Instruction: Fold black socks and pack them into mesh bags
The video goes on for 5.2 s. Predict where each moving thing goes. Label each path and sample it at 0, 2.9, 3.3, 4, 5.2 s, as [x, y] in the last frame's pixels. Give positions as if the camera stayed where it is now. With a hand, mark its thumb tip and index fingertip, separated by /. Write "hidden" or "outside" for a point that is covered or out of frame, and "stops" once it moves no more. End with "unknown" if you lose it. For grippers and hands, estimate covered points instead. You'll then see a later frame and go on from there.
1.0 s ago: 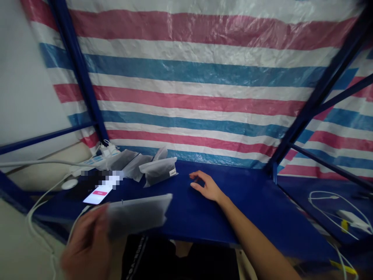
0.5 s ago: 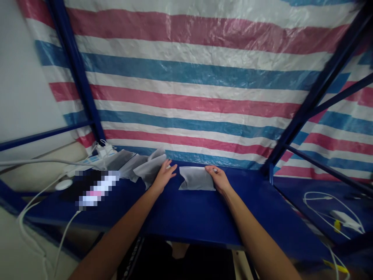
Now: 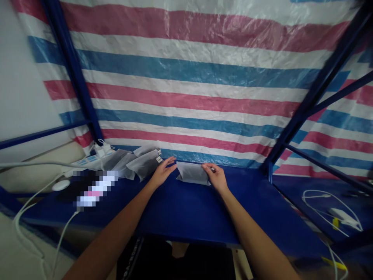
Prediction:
frosted plastic zip bag: [193, 173] [175, 173] [173, 167] [193, 167] [197, 169]
left hand: [176, 166]/[175, 158] [198, 182]/[201, 180] [194, 173]/[198, 171] [177, 164]/[179, 164] [189, 169]/[189, 170]
right hand: [204, 166]/[203, 167] [227, 171]/[220, 169] [197, 174]/[195, 170] [211, 167]/[210, 169] [199, 175]/[197, 171]

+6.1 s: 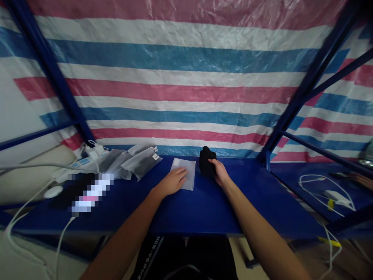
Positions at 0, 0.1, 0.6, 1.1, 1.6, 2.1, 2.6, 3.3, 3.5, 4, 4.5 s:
frosted plastic zip bag: [184, 173] [184, 174] [186, 183] [183, 186] [181, 186] [168, 186] [161, 183] stops
black garment with red logo: [207, 162] [207, 162] [203, 163] [195, 170] [197, 175] [200, 177] [197, 171] [203, 169] [203, 169] [206, 168] [212, 188]
left hand: [186, 179]/[190, 172] [187, 182]/[191, 175] [195, 188]/[193, 174] [192, 182]/[194, 173] [188, 179]/[192, 173] [178, 178]/[183, 173] [183, 178]/[190, 165] [175, 167]/[183, 162] [187, 164]/[188, 159] [193, 161]/[197, 158] [197, 208]/[206, 207]
right hand: [209, 160]/[207, 160] [209, 160]/[207, 160] [204, 162]/[202, 162] [197, 169]/[194, 167] [198, 174]/[195, 172] [204, 175]/[199, 175] [206, 168]/[207, 163] [227, 163]/[232, 164] [224, 162]/[223, 155] [221, 158]/[217, 156] [250, 217]/[246, 216]

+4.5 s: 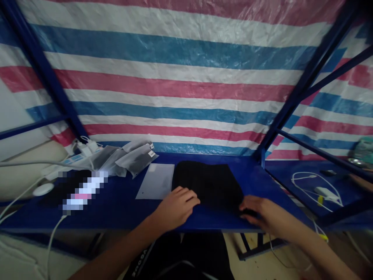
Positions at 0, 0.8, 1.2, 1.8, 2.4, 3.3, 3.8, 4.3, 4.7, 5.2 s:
left hand: [192, 206]/[201, 204] [183, 171]/[188, 170] [183, 173]/[188, 169] [185, 172]/[189, 170] [184, 198]/[193, 178] [194, 202]/[202, 197] [199, 210]/[208, 199] [204, 217]/[217, 200] [201, 223]/[213, 207] [198, 191]/[202, 182]
right hand: [244, 214]/[240, 213] [207, 210]/[199, 202] [191, 212]/[187, 201] [202, 212]/[191, 206] [206, 210]/[200, 204] [205, 201]/[202, 202] [201, 228]/[206, 229] [198, 241]/[197, 234] [214, 210]/[211, 212] [203, 222]/[197, 212]

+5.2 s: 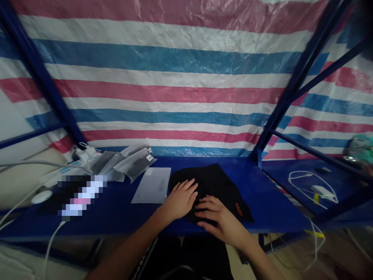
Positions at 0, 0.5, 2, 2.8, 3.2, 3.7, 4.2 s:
black garment with red logo: [209, 189] [209, 194] [204, 193] [203, 197] stops
frosted plastic zip bag with label: [135, 165] [135, 165] [135, 165] [151, 149] [173, 159] [173, 158] [182, 160]
left hand: [196, 193]/[199, 184] [195, 185]/[194, 177] [188, 181]/[189, 171] [161, 150]/[164, 150] [178, 163]/[180, 162] [180, 164]/[183, 164] [167, 159]/[170, 156]
right hand: [200, 224]/[194, 214] [201, 237]/[190, 216] [212, 215]/[209, 193] [192, 161]/[192, 152] [190, 165]/[188, 164] [191, 165]/[189, 165] [195, 162]/[194, 158]

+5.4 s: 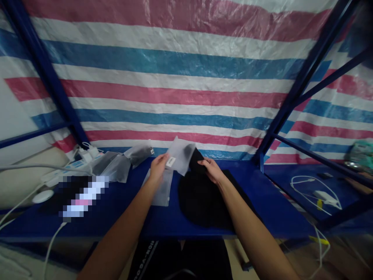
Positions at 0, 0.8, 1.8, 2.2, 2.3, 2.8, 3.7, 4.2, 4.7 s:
frosted plastic zip bag with label: [180, 156] [178, 154] [169, 147] [177, 157] [177, 158] [177, 159] [159, 151] [156, 185] [156, 185]
black garment with red logo: hidden [194, 157] [188, 164] [183, 167] [183, 167] [182, 173] [196, 159] [196, 157] [193, 159]
left hand: [169, 155]/[168, 156] [179, 166]/[178, 159] [164, 154]/[167, 152] [170, 158]/[174, 158] [171, 158]/[174, 156] [181, 166]/[184, 167] [134, 147]/[136, 147] [177, 159]/[176, 156] [185, 155]/[187, 151]

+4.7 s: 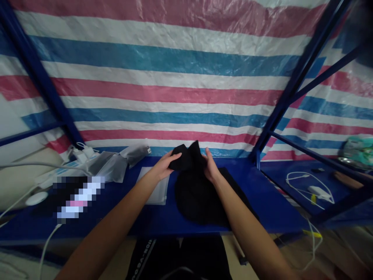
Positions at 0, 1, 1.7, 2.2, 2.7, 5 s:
black garment with red logo: [189, 158] [224, 197] [199, 175] [199, 178] [196, 182] [196, 182]
frosted zip bag with dark contents: [135, 153] [135, 153] [135, 153] [135, 153] [142, 152] [160, 163]
left hand: [181, 154]/[184, 150] [197, 187]/[203, 185] [180, 181]/[186, 180] [180, 189]/[185, 182] [141, 149]/[141, 147] [175, 169]/[179, 168]
right hand: [207, 150]/[192, 155] [251, 192]/[251, 187] [228, 187]/[220, 185] [229, 203]/[226, 197] [187, 172]/[184, 165] unknown

